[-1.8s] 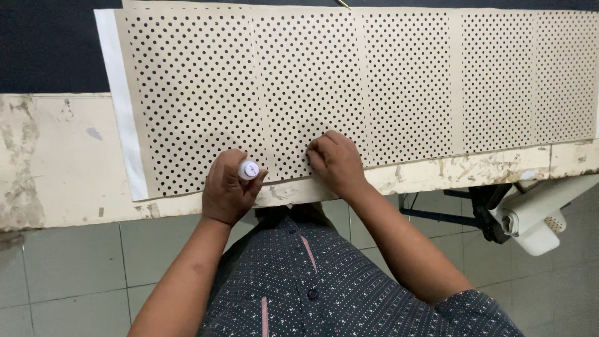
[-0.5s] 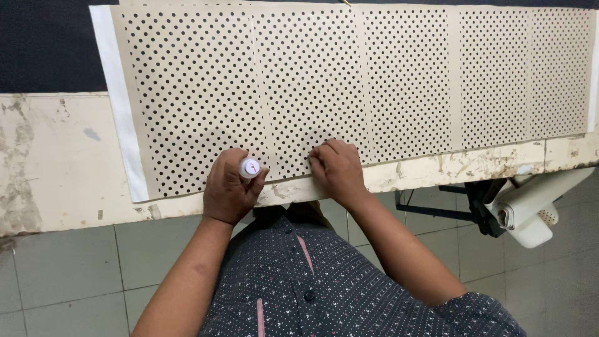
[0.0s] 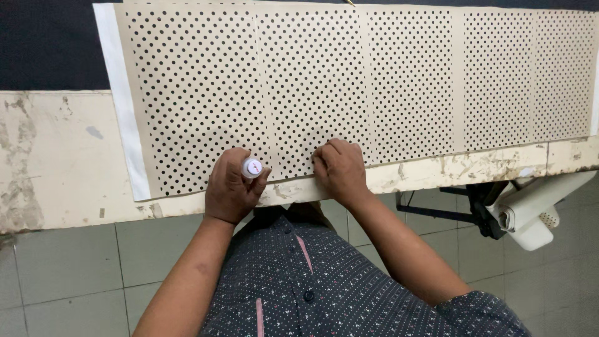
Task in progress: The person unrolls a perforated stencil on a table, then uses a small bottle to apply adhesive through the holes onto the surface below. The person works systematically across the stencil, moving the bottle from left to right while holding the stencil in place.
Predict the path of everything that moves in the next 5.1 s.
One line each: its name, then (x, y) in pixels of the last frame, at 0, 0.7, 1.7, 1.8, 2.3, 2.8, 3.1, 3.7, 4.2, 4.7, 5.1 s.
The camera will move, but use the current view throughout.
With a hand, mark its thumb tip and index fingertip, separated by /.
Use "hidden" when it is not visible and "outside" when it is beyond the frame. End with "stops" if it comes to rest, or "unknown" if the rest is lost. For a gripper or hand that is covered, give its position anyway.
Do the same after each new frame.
right hand: (314, 161)/(316, 161) (340, 161)/(343, 160) (357, 154)/(362, 155) (353, 157)/(357, 156) (343, 151)/(346, 151) (346, 150)/(348, 150) (345, 142)/(347, 142) (343, 143)/(344, 143) (350, 130)/(354, 130) (344, 131)/(346, 132) (366, 114)/(369, 117)

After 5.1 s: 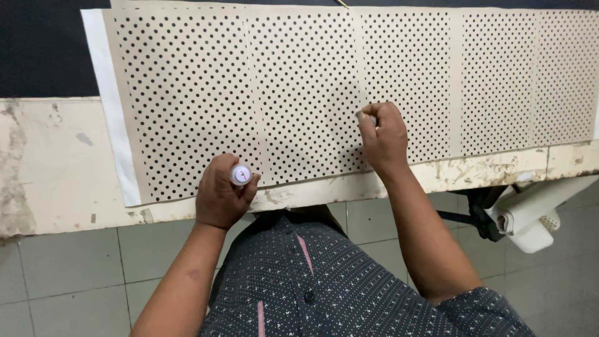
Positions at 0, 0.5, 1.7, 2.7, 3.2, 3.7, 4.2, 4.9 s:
small white-capped bottle: (239, 176) (269, 168) (279, 149) (272, 156) stops
left hand: (258, 176)/(236, 159) (272, 179)/(264, 156) (288, 157)/(277, 135) (282, 158)/(266, 136) stops
right hand: (361, 118)/(364, 120) (356, 149)/(350, 145) (344, 133)/(343, 133) (345, 113)/(346, 116) (339, 133)/(338, 130) (333, 133)/(338, 131) (343, 121)/(345, 120) (334, 116)/(337, 115)

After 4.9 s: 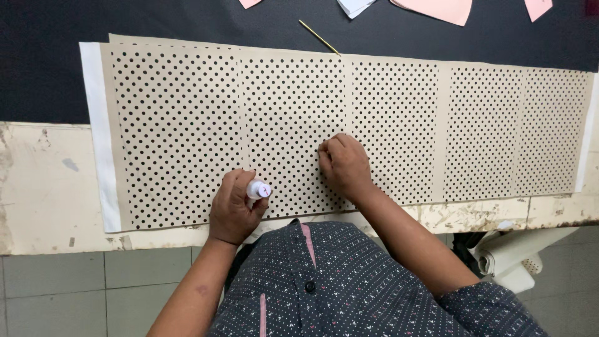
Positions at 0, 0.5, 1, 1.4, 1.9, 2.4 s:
right hand: (323, 152)/(326, 151) (334, 142)/(337, 139) (323, 142)/(325, 141) (344, 127)/(345, 127) (325, 134)/(326, 131) (323, 133)/(327, 131)

